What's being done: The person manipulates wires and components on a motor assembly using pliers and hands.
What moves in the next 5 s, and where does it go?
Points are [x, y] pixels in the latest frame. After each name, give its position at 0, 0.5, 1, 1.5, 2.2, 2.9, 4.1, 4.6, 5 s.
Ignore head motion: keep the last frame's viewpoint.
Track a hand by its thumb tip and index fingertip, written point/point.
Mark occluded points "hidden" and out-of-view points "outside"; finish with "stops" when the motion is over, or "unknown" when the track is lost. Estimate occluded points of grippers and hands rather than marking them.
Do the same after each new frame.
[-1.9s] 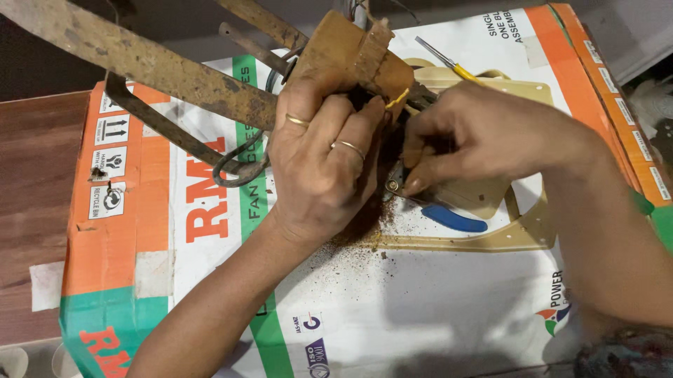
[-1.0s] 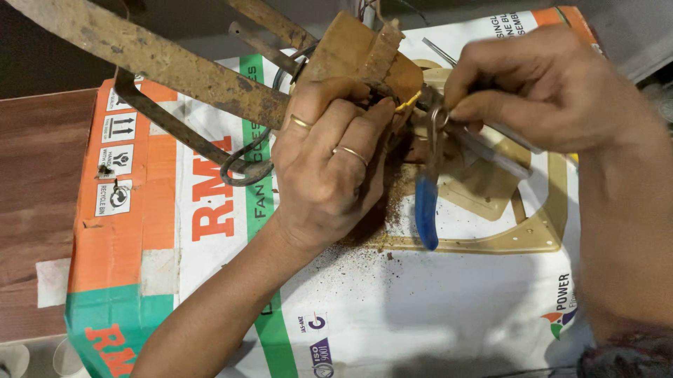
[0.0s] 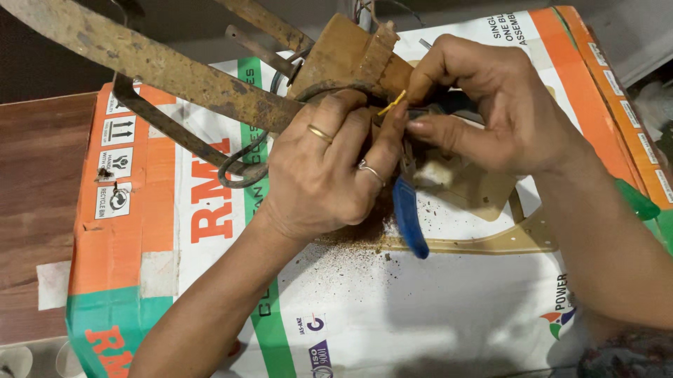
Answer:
blue-handled wire stripper pliers: [406, 158] [404, 156] [417, 137] [411, 125] [409, 123] [401, 130] [411, 130] [412, 133] [401, 132]
thin yellow wire: [392, 103] [389, 97] [378, 98] [383, 86] [385, 76] [381, 88] [386, 88] [385, 90] [377, 88]
left hand: [387, 143]/[400, 97] [385, 149]/[397, 89] [363, 100]/[343, 56] [366, 121]/[361, 100] [375, 111]/[365, 88] [356, 145]/[359, 107] [354, 127]/[359, 85] [360, 132]/[361, 97] [364, 131]/[361, 99]
right hand: [413, 143]/[418, 108] [394, 238]/[412, 81] [453, 214]/[415, 103] [439, 207]/[417, 93] [428, 195]/[420, 86] [412, 198]/[411, 88] [430, 201]/[418, 88] [429, 209]/[423, 97] [415, 196]/[418, 103]

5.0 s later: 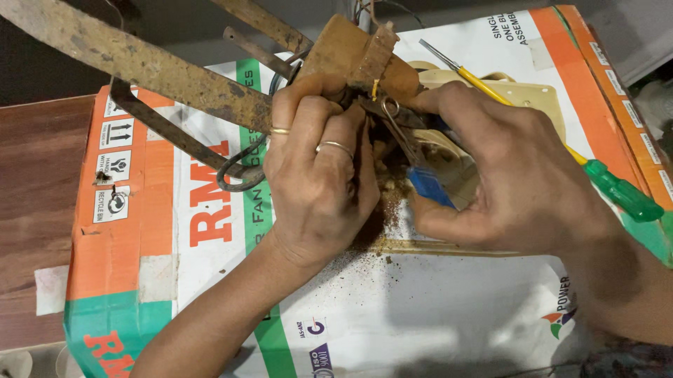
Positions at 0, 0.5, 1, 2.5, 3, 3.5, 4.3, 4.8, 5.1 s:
blue-handled wire stripper pliers: [401, 134] [412, 122] [409, 132] [397, 218] stops
thin yellow wire: [375, 90] [372, 94] [382, 91] [385, 101] [377, 113] [384, 112] [394, 111] [386, 114] [383, 119]
left hand: [363, 134]/[360, 102] [360, 133]/[358, 98] [360, 131]/[359, 100] [361, 143]/[363, 97] [361, 135]/[365, 95] [363, 138]/[370, 108] [362, 142]/[368, 108] [364, 144]/[374, 99] [368, 151]/[372, 116]
right hand: [415, 199]/[417, 105] [460, 187]/[407, 123] [432, 203]/[422, 96] [417, 121]/[423, 75] [381, 101]/[390, 97] [375, 86]/[409, 108] [401, 96]/[400, 102] [384, 102]/[399, 98] [384, 88]/[416, 113]

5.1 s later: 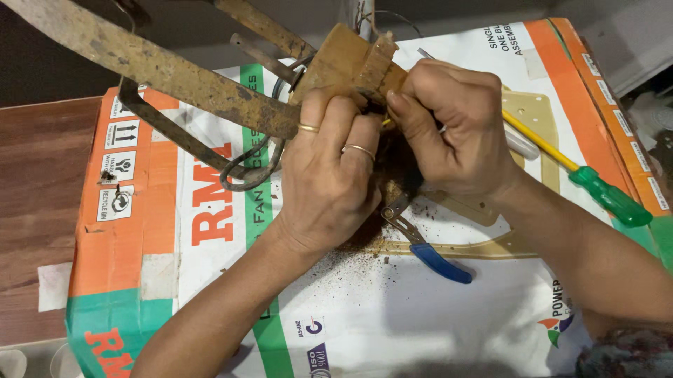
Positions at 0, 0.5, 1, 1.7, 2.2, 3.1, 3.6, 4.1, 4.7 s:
left hand: [371, 153]/[375, 119] [367, 148]/[375, 120] [369, 143]/[376, 106] [367, 144]/[368, 123] [372, 157]/[377, 133] [373, 143]/[383, 112] [364, 168]/[376, 123] [366, 141]/[378, 109] [382, 137]/[382, 121]
right hand: [387, 93]/[417, 117] [393, 86]/[418, 141] [392, 113]/[402, 103] [389, 124]/[389, 107] [393, 108]/[415, 129] [391, 113]/[416, 121] [389, 126]/[400, 117] [394, 113]/[409, 104] [404, 97]/[423, 109]

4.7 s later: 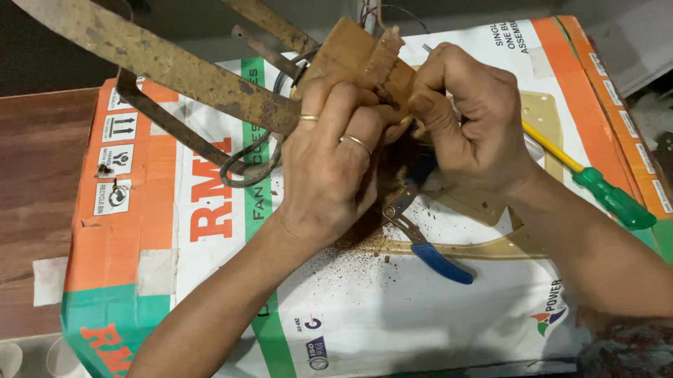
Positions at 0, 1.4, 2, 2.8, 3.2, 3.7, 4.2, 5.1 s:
left hand: [387, 133]/[388, 117] [360, 122]/[362, 96] [382, 144]/[389, 104] [384, 156]/[385, 112] [375, 146]/[388, 103] [397, 158]/[389, 139] [384, 160]/[395, 127] [384, 148]/[390, 124]
right hand: [411, 93]/[430, 105] [408, 113]/[411, 103] [393, 109]/[417, 105] [410, 92]/[425, 141] [413, 108]/[419, 116] [395, 119]/[435, 138] [399, 97]/[405, 127] [405, 96]/[427, 119]

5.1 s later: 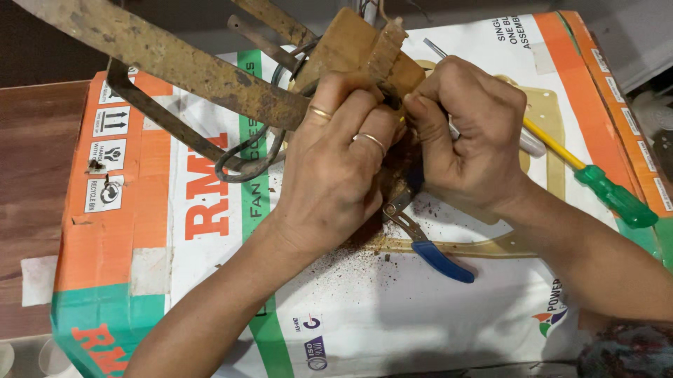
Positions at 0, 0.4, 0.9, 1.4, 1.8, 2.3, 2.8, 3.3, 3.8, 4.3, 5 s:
thin yellow wire: [402, 120] [402, 122] [403, 124] [396, 116] [397, 118] [400, 121] [398, 121] [397, 121] [395, 120] [405, 103] [403, 112]
left hand: [387, 145]/[395, 121] [389, 150]/[399, 123] [390, 155]/[388, 138] [379, 143]/[386, 107] [389, 147]/[393, 121] [390, 136]/[389, 121] [379, 142]/[387, 109] [394, 149]/[393, 130] [382, 140]/[382, 109] [387, 123]/[385, 94] [373, 112]/[371, 47]
right hand: [410, 92]/[432, 115] [408, 95]/[441, 136] [414, 90]/[426, 146] [393, 114]/[411, 107] [401, 101]/[425, 127] [411, 90]/[420, 149] [392, 123]/[408, 106] [395, 111]/[431, 121] [443, 62]/[462, 112] [419, 87]/[429, 95] [410, 76]/[426, 61]

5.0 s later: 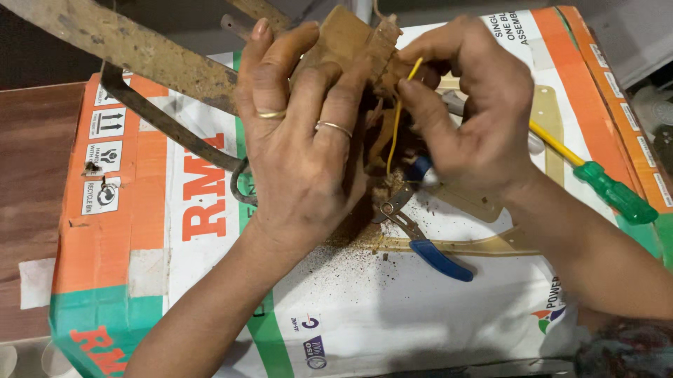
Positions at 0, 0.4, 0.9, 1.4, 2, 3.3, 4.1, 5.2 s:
thin yellow wire: [399, 110] [382, 84] [401, 137] [411, 128] stops
dark grey power cable: [237, 191] [222, 177] [393, 93] [387, 69] [380, 91] [380, 142] [389, 137] [403, 153]
left hand: [368, 110]/[365, 45] [375, 112]/[358, 23] [364, 100]/[359, 44] [338, 94]/[347, 30] [349, 101]/[352, 27] [340, 99]/[336, 12] [345, 104]/[355, 55] [367, 115]/[381, 49]
right hand: [405, 74]/[421, 58] [381, 104]/[379, 69] [406, 123]/[417, 112] [400, 102]/[401, 84] [396, 110]/[382, 112] [384, 160]/[397, 138] [428, 188]/[478, 177] [423, 226]/[430, 191]

